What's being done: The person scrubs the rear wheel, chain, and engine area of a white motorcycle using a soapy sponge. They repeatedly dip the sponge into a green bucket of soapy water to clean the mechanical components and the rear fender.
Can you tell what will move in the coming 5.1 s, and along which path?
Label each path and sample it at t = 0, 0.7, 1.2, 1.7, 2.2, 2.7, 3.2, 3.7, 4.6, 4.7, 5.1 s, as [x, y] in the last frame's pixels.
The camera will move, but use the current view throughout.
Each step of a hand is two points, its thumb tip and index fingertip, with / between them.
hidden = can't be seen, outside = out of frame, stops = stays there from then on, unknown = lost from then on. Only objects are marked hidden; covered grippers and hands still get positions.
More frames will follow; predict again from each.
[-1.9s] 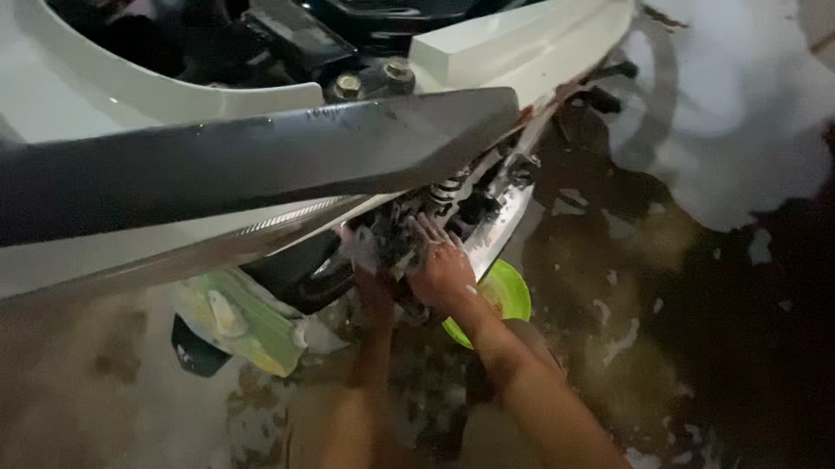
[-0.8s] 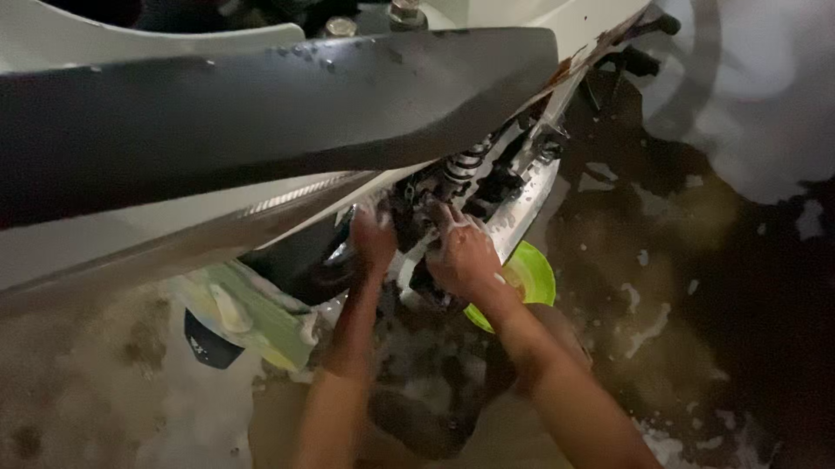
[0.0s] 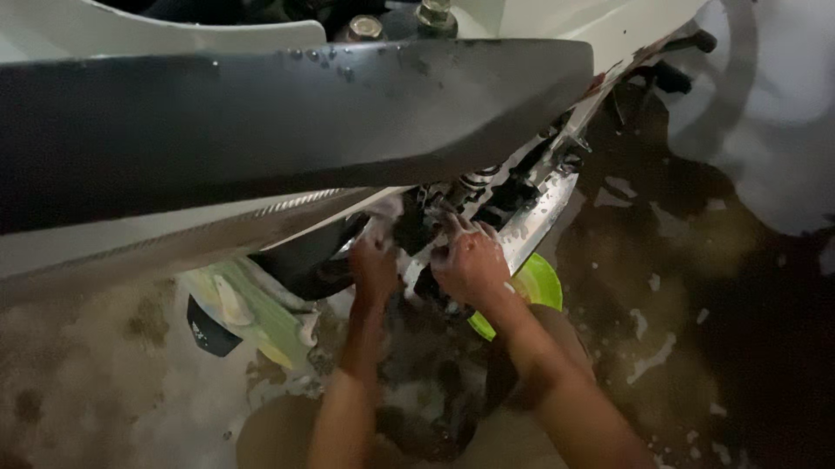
gray soapy sponge cloth: [384, 216] [424, 254] [436, 242] [449, 244] [610, 283] [513, 288] [490, 290] [504, 288] [512, 303] [501, 301] [520, 318]
left hand: [392, 235]/[388, 250] [418, 254]/[409, 255] [442, 252]/[412, 221] [455, 252]/[440, 236] [625, 300]/[600, 290] [493, 292]/[479, 278] [483, 297]/[462, 286] [471, 289]/[457, 297] [485, 295]/[478, 298] [474, 292]/[465, 289] [489, 327]/[488, 323]
right hand: [435, 254]/[446, 207] [440, 273]/[436, 224] [467, 251]/[465, 230] [471, 242]/[474, 221] [632, 283]/[625, 261] [528, 294]/[534, 279] [490, 306]/[500, 300] [542, 288]/[529, 278] [535, 293]/[533, 276] [542, 290]/[541, 280] [542, 285]/[539, 277]

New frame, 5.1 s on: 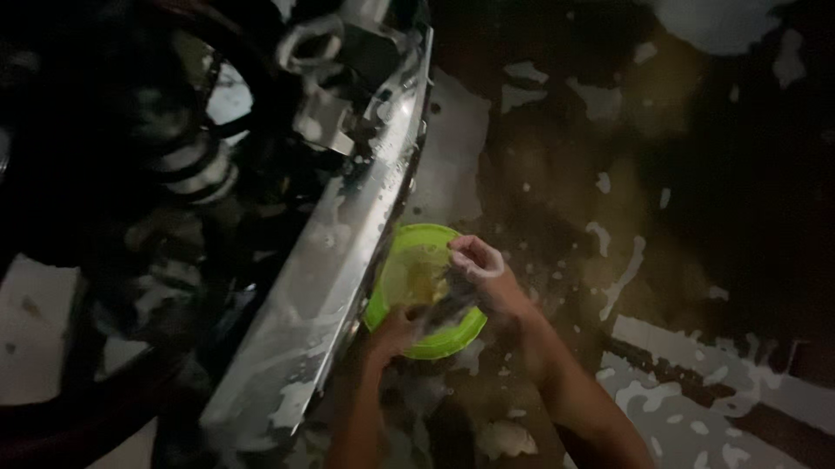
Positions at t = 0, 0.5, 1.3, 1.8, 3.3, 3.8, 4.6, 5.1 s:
gray soapy sponge cloth: [450, 300] [466, 357] [109, 348] [296, 288] [126, 267] [145, 279] [154, 279] [141, 286]
left hand: [423, 316]/[424, 307] [413, 335]/[462, 309] [71, 350]/[136, 323] [198, 276]/[212, 268] [113, 271]/[157, 268] [135, 262]/[161, 258] [150, 261]/[175, 268] [195, 273]/[218, 282]
right hand: [455, 260]/[450, 247] [390, 325]/[370, 278] [136, 331]/[104, 304] [212, 321]/[223, 287] [89, 319]/[49, 225] [65, 298]/[15, 241] [73, 277]/[69, 242] [64, 260]/[74, 239]

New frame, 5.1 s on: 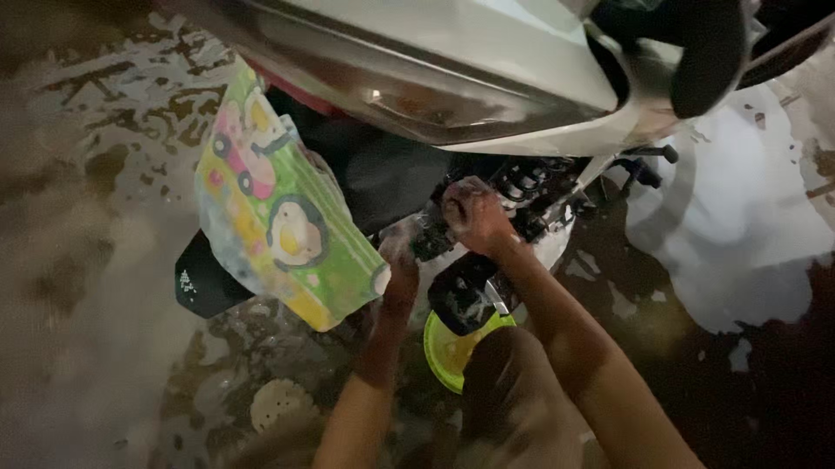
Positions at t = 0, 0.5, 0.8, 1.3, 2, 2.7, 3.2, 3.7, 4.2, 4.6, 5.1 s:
gray soapy sponge cloth: [407, 237] [404, 251] [403, 253] [397, 254] [445, 217] [428, 222] stops
left hand: [406, 249]/[404, 263] [391, 267]/[392, 283] [393, 262]/[398, 280] [395, 264]/[387, 282] [436, 211]/[437, 204] [420, 232]/[410, 214] [422, 224]/[409, 217] [422, 224]/[416, 225] [419, 218]/[422, 241] [427, 226]/[423, 238] [423, 221]/[424, 225]
right hand: [452, 209]/[451, 203] [452, 228]/[463, 230] [444, 221]/[453, 222] [447, 223]/[450, 222] [465, 220]/[457, 186] [444, 219]/[449, 192] [441, 187]/[445, 169] [447, 181]/[451, 167] [447, 216]/[448, 201] [450, 177]/[453, 168] [445, 202]/[445, 192]

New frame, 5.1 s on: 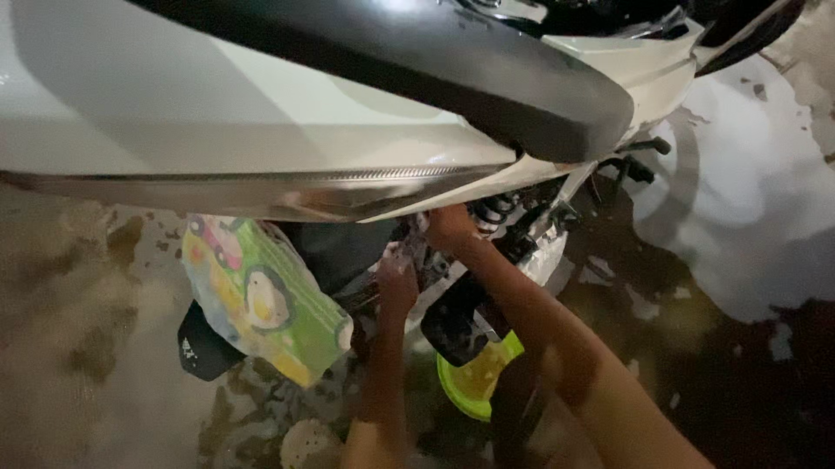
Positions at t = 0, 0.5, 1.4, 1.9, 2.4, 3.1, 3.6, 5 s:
gray soapy sponge cloth: [412, 237] [413, 236] [411, 244] [429, 247] [392, 242] [395, 262] [382, 250] [385, 269]
left hand: [406, 240]/[409, 242] [412, 249]/[408, 254] [412, 259]/[407, 263] [427, 260]/[411, 231] [403, 240]/[393, 237] [391, 256]/[379, 247] [390, 265]/[376, 252] [376, 274]/[387, 279]
right hand: [425, 217]/[425, 207] [430, 197]/[429, 190] [433, 203]/[429, 194] [427, 262]/[424, 240] [473, 275]/[467, 266] [470, 255]/[479, 259] [474, 250]/[481, 254] [439, 281]/[452, 281]

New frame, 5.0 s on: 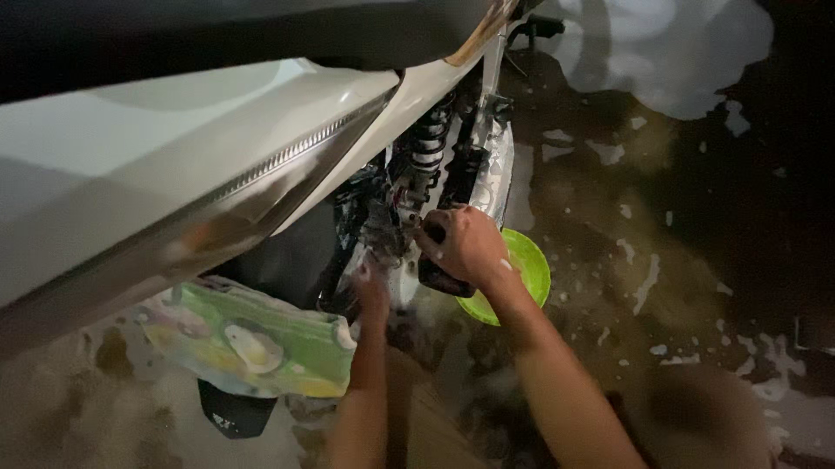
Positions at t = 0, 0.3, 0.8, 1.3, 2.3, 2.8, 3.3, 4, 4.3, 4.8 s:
gray soapy sponge cloth: [374, 250] [380, 236] [379, 250] [375, 264] [448, 156] [448, 154] [447, 154] [449, 133] [444, 139] [445, 164]
left hand: [368, 259]/[381, 258] [379, 250]/[387, 257] [372, 258]/[384, 260] [379, 269]/[384, 264] [404, 194]/[382, 164] [400, 190]/[382, 166] [403, 191]/[387, 163] [403, 190]/[380, 174] [403, 183]/[379, 166] [402, 191]/[384, 181]
right hand: [418, 236]/[431, 230] [419, 236]/[430, 227] [416, 245]/[417, 230] [408, 258]/[412, 234] [446, 170]/[441, 161] [445, 161]/[447, 158] [447, 158]/[439, 152] [447, 114]/[426, 120] [442, 120]/[423, 129] [450, 177]/[444, 148]

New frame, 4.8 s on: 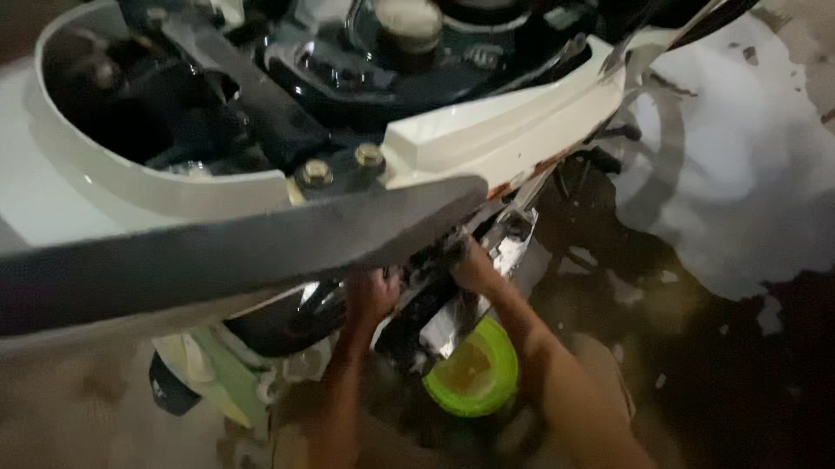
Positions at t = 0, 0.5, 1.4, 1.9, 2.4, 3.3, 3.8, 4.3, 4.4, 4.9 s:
gray soapy sponge cloth: [451, 248] [431, 256] hidden hidden hidden [374, 263] [372, 261] [373, 254] stops
left hand: [396, 266]/[385, 249] [396, 279]/[374, 248] [395, 268]/[369, 256] [403, 270]/[365, 251] [398, 278]/[369, 257] [388, 298]/[358, 282] [393, 298]/[356, 281] [389, 298]/[351, 276] [388, 297]/[349, 277] [389, 298]/[333, 272]
right hand: [451, 263]/[457, 232] [425, 258]/[425, 240] unknown

